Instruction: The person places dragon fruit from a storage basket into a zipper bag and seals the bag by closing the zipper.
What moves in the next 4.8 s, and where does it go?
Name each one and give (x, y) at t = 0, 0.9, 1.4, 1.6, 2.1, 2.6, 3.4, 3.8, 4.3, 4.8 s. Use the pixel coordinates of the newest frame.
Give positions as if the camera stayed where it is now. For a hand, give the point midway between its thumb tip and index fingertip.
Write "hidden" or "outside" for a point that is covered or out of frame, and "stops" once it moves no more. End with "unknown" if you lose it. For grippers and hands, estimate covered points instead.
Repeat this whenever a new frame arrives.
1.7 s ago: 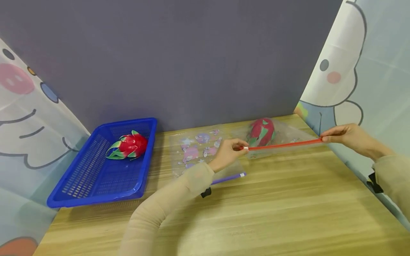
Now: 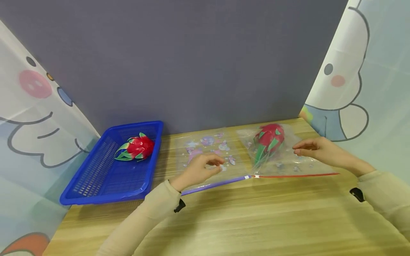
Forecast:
clear bag with purple zipper: (208, 152) (208, 152) (205, 157) (205, 157) (206, 157) (204, 155) (205, 153) (206, 152) (203, 154) (196, 152)
left hand: (224, 170) (183, 194) (180, 200) (180, 201) (181, 202) (184, 186) (191, 148) (193, 150) (186, 150) (177, 149)
right hand: (298, 153) (217, 179) (215, 188) (214, 188) (214, 184) (211, 171) (202, 163) (201, 162) (204, 161) (211, 151)

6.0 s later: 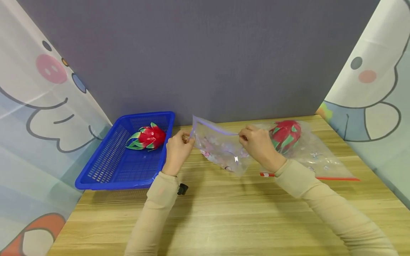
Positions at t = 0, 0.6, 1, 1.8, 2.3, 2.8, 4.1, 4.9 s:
clear bag with purple zipper: (220, 146) (225, 141) (227, 146) (221, 137) (220, 142) (221, 139) (226, 150) (226, 151)
left hand: (188, 137) (196, 146) (204, 151) (208, 142) (207, 145) (198, 143) (200, 152) (201, 159)
right hand: (241, 136) (249, 127) (237, 133) (235, 126) (232, 133) (236, 123) (234, 132) (230, 138)

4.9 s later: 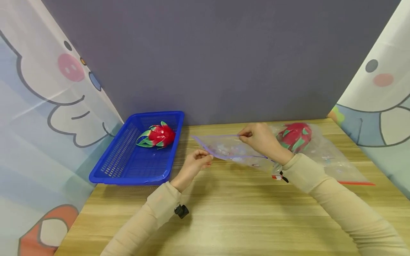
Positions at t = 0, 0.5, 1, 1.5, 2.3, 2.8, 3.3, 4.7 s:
left hand: (210, 158) (199, 165) (163, 133) (154, 125) (152, 132) (156, 135) (159, 138) (155, 133)

